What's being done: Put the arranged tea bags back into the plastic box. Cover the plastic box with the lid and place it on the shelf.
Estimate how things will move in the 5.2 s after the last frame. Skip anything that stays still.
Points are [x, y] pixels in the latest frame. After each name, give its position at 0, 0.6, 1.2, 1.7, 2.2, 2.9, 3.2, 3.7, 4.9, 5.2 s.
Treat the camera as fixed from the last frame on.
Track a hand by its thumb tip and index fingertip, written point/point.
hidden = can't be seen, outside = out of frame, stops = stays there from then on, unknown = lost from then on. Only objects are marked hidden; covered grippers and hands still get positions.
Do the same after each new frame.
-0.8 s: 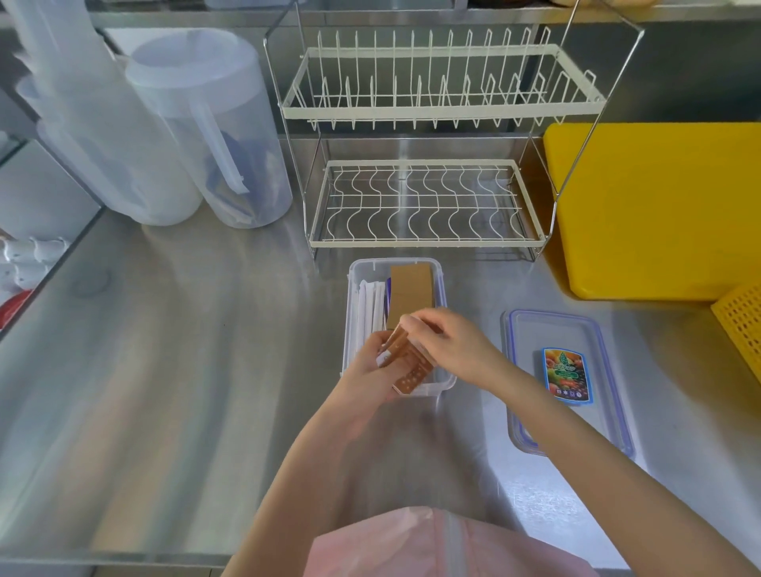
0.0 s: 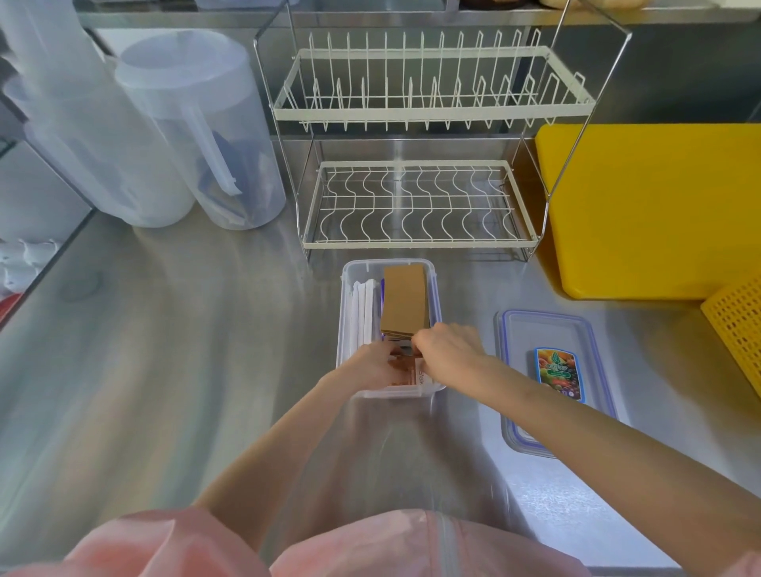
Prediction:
clear blue-rimmed lid with colorful sticker: [558, 379] [558, 379] [558, 379] [558, 379] [558, 379] [558, 381] [556, 376] [492, 333] [392, 319] [392, 319]
left hand: [410, 368]/[414, 357] [388, 357]/[406, 353] [368, 349]/[382, 340] [370, 344]/[380, 346] [465, 339]/[462, 302] [527, 401]/[501, 358] [524, 399]/[505, 357] [434, 355]/[422, 308] [345, 338]/[338, 307] [346, 337]/[338, 308]
right hand: [438, 351]/[424, 351] [442, 354]/[428, 352] [415, 365]/[418, 364] [411, 359]/[396, 361] [494, 359]/[500, 315] [592, 403]/[598, 385] [587, 394]/[591, 373] [522, 349]/[520, 324] [429, 337]/[431, 342] [432, 337]/[432, 353]

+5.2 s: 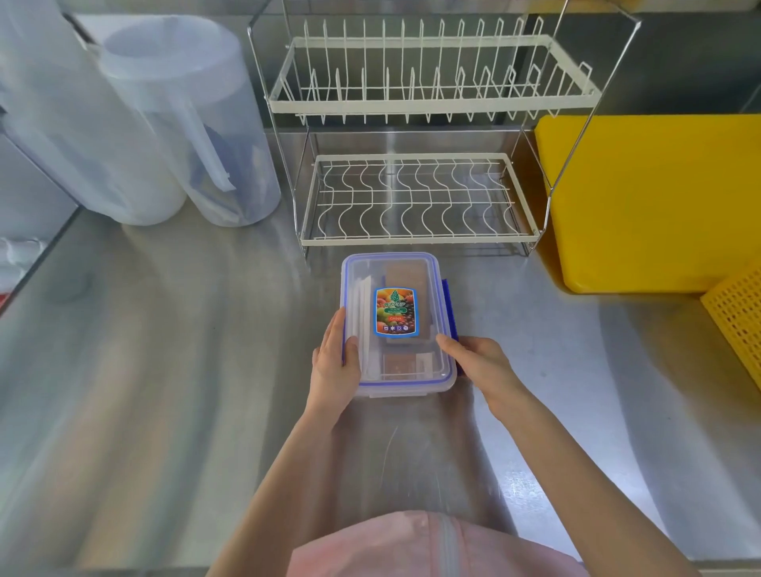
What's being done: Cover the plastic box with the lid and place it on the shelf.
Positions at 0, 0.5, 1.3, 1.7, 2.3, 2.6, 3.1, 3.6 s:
clear blue-rimmed lid with colorful sticker: [396, 318] [397, 319] [426, 356] [426, 356] [427, 331] [432, 243] [419, 172] [415, 173]
clear plastic box: [396, 327] [397, 328] [426, 367] [426, 367] [426, 344] [431, 259] [419, 190] [415, 192]
left hand: [349, 337]/[340, 307] [357, 343]/[338, 312] [353, 335]/[358, 349] [352, 346]/[348, 342] [355, 332]/[362, 343] [362, 250]/[366, 268] [362, 177]/[368, 189] [360, 171]/[361, 183]
right hand: [437, 336]/[437, 352] [443, 330]/[449, 320] [450, 310]/[430, 295] [484, 339]/[490, 323] [486, 329]/[479, 326] [489, 247]/[484, 247] [465, 178]/[462, 185] [462, 172]/[467, 180]

